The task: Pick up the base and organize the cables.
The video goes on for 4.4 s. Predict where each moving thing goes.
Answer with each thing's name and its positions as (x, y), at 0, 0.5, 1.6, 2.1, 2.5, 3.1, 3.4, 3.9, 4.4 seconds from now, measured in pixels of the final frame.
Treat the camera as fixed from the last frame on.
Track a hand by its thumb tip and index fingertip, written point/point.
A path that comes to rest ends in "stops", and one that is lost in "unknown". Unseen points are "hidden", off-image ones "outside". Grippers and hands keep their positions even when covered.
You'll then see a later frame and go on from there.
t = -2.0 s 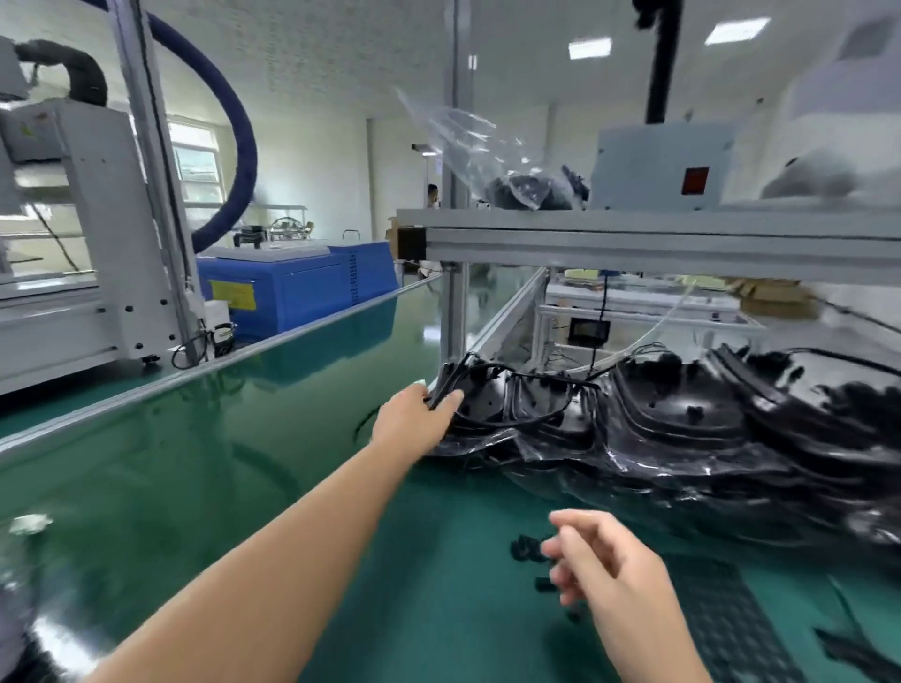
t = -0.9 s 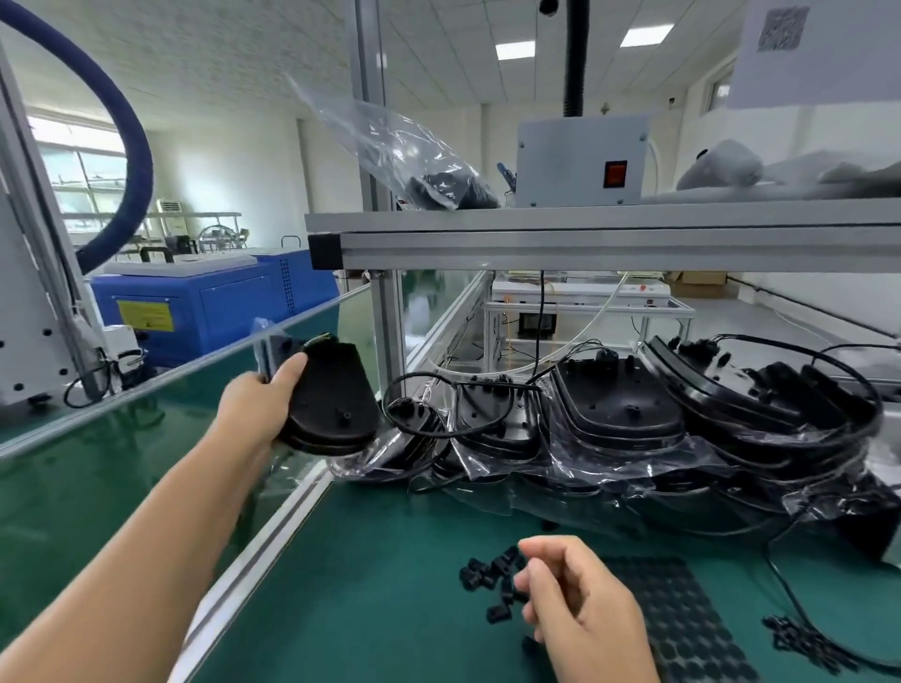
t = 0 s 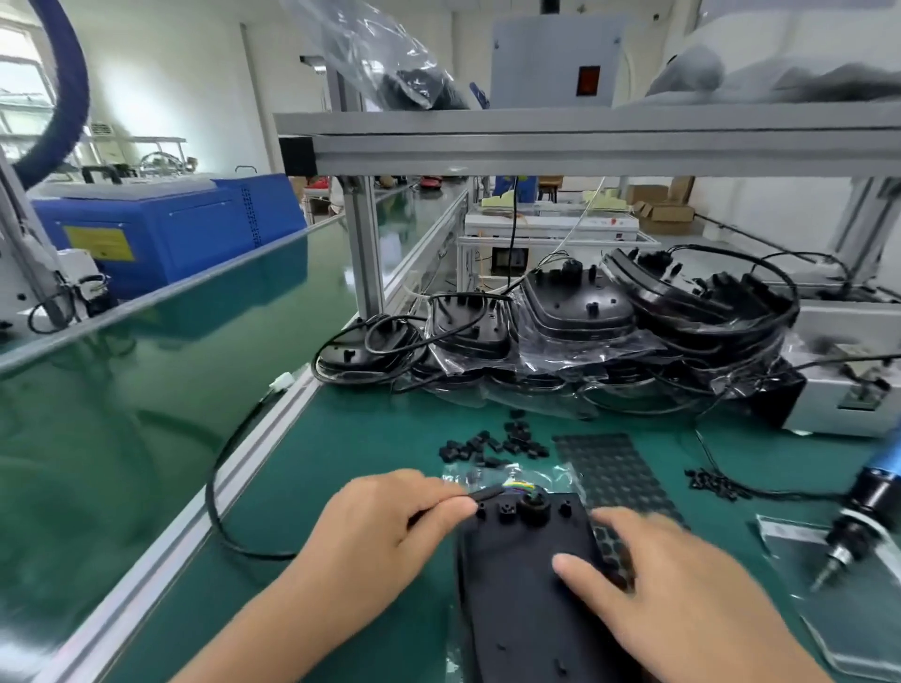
left hand: (470, 491)/(447, 517) (229, 420)/(212, 437) (331, 214)/(347, 230) (337, 248)/(338, 250) (301, 302)/(297, 298) (298, 337)/(321, 345) (358, 384)/(385, 417) (247, 345)/(278, 372) (433, 452)/(439, 465)
right hand: (551, 529)/(578, 462) (326, 512)/(338, 500) (284, 370)/(235, 396) (333, 349)/(300, 383) (345, 378)/(325, 413) (329, 412)/(393, 453) (356, 400)/(375, 384) (528, 449)/(515, 446) (544, 488)/(533, 486)

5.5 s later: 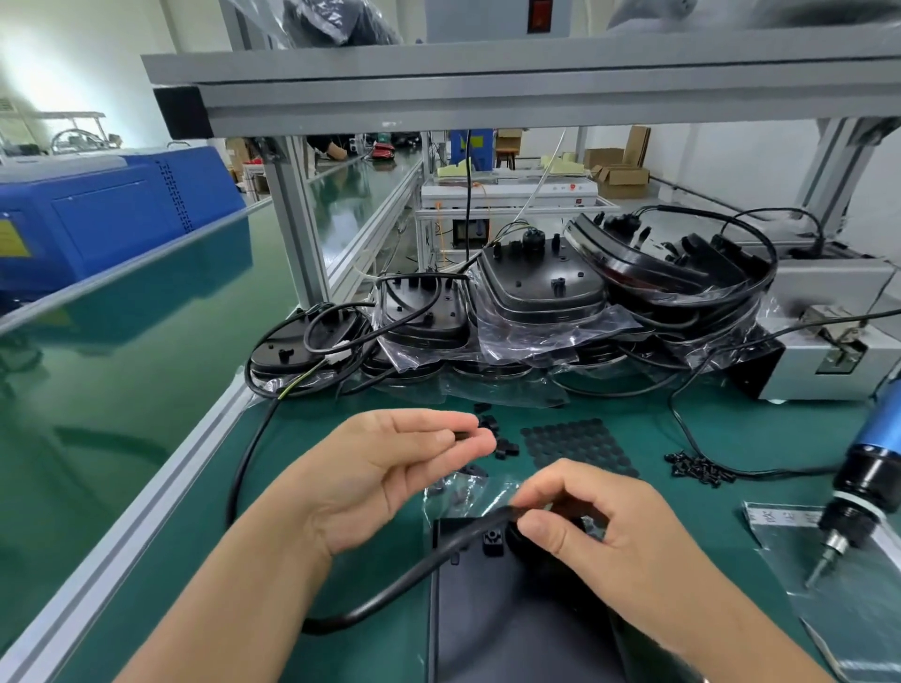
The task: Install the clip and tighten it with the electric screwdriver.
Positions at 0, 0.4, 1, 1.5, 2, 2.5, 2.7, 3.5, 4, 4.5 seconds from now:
blue electric screwdriver: (870, 465) (870, 465) (870, 465) (870, 465) (870, 465) (870, 465) (870, 465) (870, 465) (870, 465) outside
small black cable clip: (467, 435) (489, 443) (492, 503) (495, 532) (496, 527) (495, 529) (494, 524) hidden hidden hidden
left hand: (449, 442)/(477, 429) (492, 431)/(494, 442) (498, 481)/(498, 490) (489, 523)/(487, 530) (486, 523)/(486, 519) (497, 518)/(501, 518) (498, 514)/(505, 517) (654, 433)/(669, 442) (668, 436)/(680, 442) (750, 486)/(763, 490)
right hand: (511, 514)/(504, 506) (518, 515)/(508, 523) (505, 512)/(513, 531) (508, 522)/(509, 528) (511, 511)/(515, 520) (510, 508)/(518, 518) (506, 508)/(513, 514) (883, 395)/(864, 395) outside (873, 403)/(849, 435)

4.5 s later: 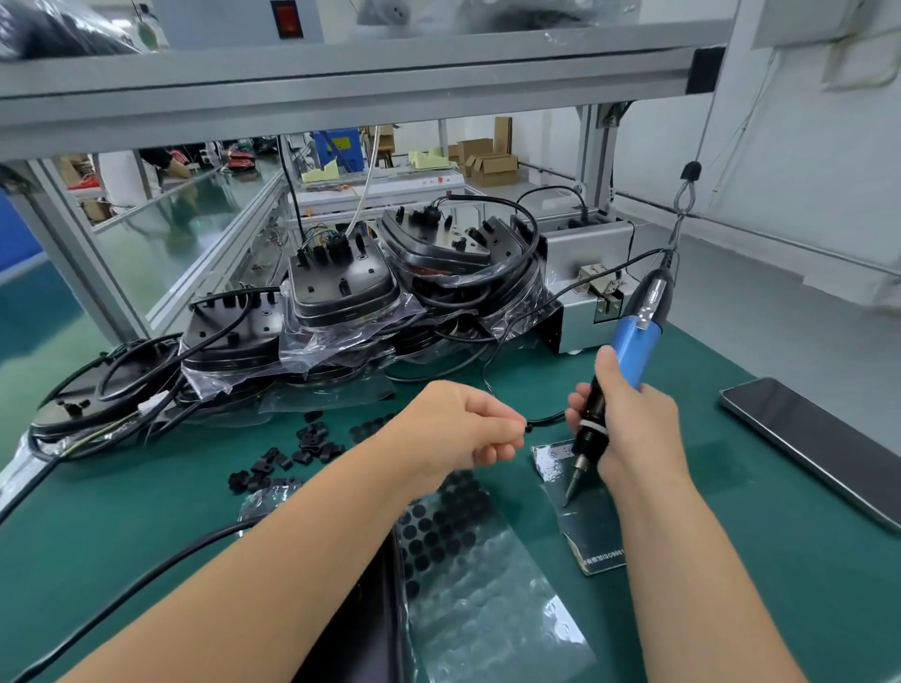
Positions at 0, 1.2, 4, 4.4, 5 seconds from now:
blue electric screwdriver: (629, 359) (588, 324) hidden hidden (82, 374)
left hand: (518, 434)/(525, 435) (450, 474)/(452, 459) (278, 522)/(274, 529) (278, 524)/(269, 533) (280, 524)/(265, 537)
right hand: (601, 343)/(593, 372) (580, 313)/(557, 327) unknown

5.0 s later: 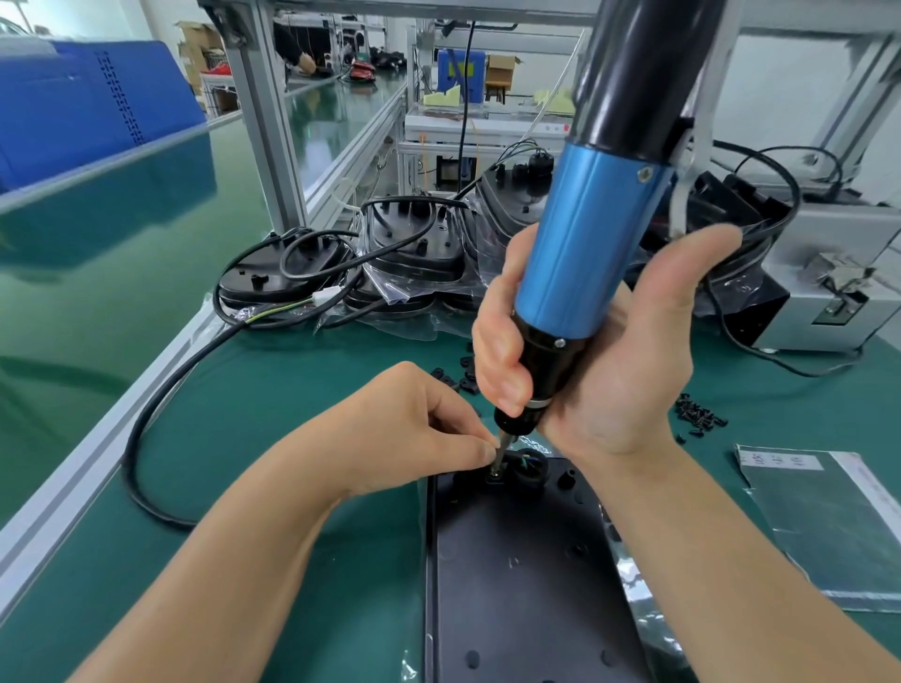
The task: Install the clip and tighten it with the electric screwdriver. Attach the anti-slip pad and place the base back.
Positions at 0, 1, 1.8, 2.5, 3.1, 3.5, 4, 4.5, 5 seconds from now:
blue electric screwdriver: (594, 232) outside outside outside stops
sheet of black anti-slip pads: (649, 497) (649, 497) (637, 480) (641, 467) (643, 476) stops
small black cable clip: (496, 473) (464, 476) stops
left hand: (495, 453)/(498, 463) (492, 503)/(489, 472) (670, 592)/(603, 461) (646, 473)/(625, 441) (660, 468)/(655, 441) (659, 454)/(634, 452) (660, 452)/(629, 449) (658, 449)/(614, 450) (659, 450)/(621, 470)
right hand: (684, 229)/(493, 271) outside/(868, 308) outside/(870, 394) (648, 480)/(652, 454) (662, 464)/(661, 452) (662, 459)/(670, 458) (675, 455)/(691, 460) (665, 461)/(678, 461) (677, 471)/(693, 471)

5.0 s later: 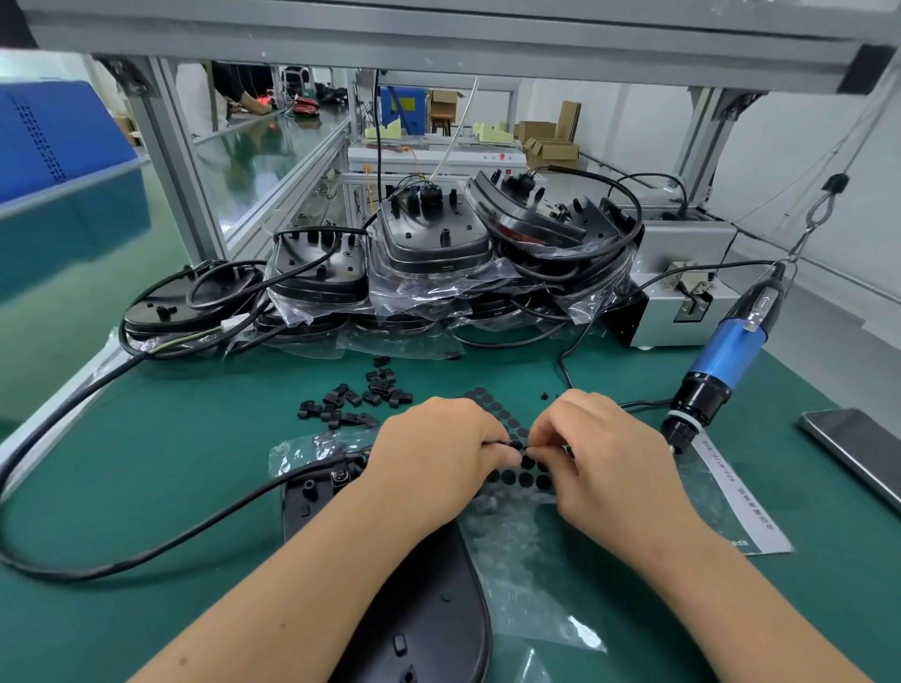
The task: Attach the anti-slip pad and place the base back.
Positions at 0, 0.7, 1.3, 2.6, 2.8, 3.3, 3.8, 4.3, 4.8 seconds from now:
sheet of black anti-slip pads: (517, 465) (454, 437) stops
round black anti-slip pad: (527, 451) (440, 515) (411, 510) (413, 517) (414, 509) hidden hidden hidden hidden
left hand: (521, 438)/(489, 459) (373, 391)/(382, 393) (342, 406)/(360, 412) (344, 406)/(352, 421) (345, 408)/(357, 414) (75, 438)/(22, 434) (22, 426)/(16, 427) (358, 557)/(380, 494) (327, 425)/(406, 368)
right hand: (538, 456)/(543, 453) (429, 516)/(443, 536) (408, 502)/(409, 524) (404, 507)/(423, 488) (401, 504)/(440, 494) (412, 484)/(442, 495) (423, 457)/(426, 469) (338, 411)/(377, 399) (419, 502)/(415, 483)

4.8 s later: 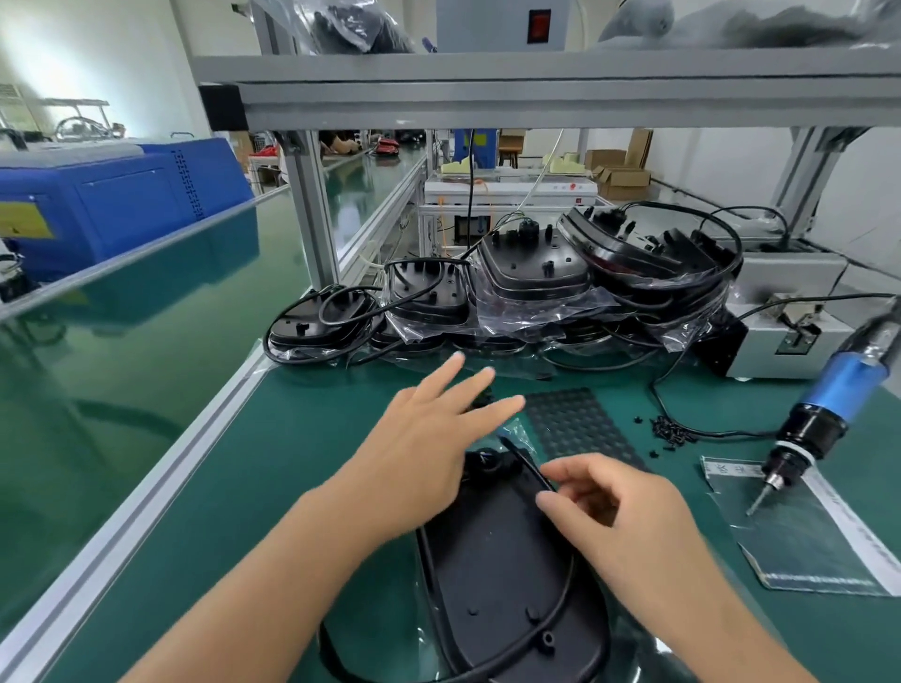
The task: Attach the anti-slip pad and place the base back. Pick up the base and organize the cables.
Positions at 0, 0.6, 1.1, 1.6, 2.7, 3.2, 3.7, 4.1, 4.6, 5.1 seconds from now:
black plastic base with cable: (507, 570) (502, 574) (315, 489) (161, 514) outside outside hidden hidden hidden hidden
black plastic base with cable: (534, 259) (534, 259) (534, 259) (534, 259) (534, 259) (534, 259) (534, 259) (542, 261) (496, 307) (483, 409)
left hand: (453, 428)/(523, 382) (446, 479)/(421, 438) (317, 461)/(307, 424) (203, 515)/(117, 456) outside (177, 311)/(168, 288) (410, 248)/(395, 277) (547, 244)/(515, 278) (484, 297)/(465, 324) (384, 232)/(440, 282)
right hand: (536, 501)/(537, 482) (534, 490)/(540, 520) (388, 411)/(393, 429) (244, 454)/(241, 452) (249, 465)/(241, 474) (410, 389)/(397, 385) (538, 378)/(525, 369) (567, 367)/(555, 357) (580, 327)/(543, 315) (516, 418)/(510, 379)

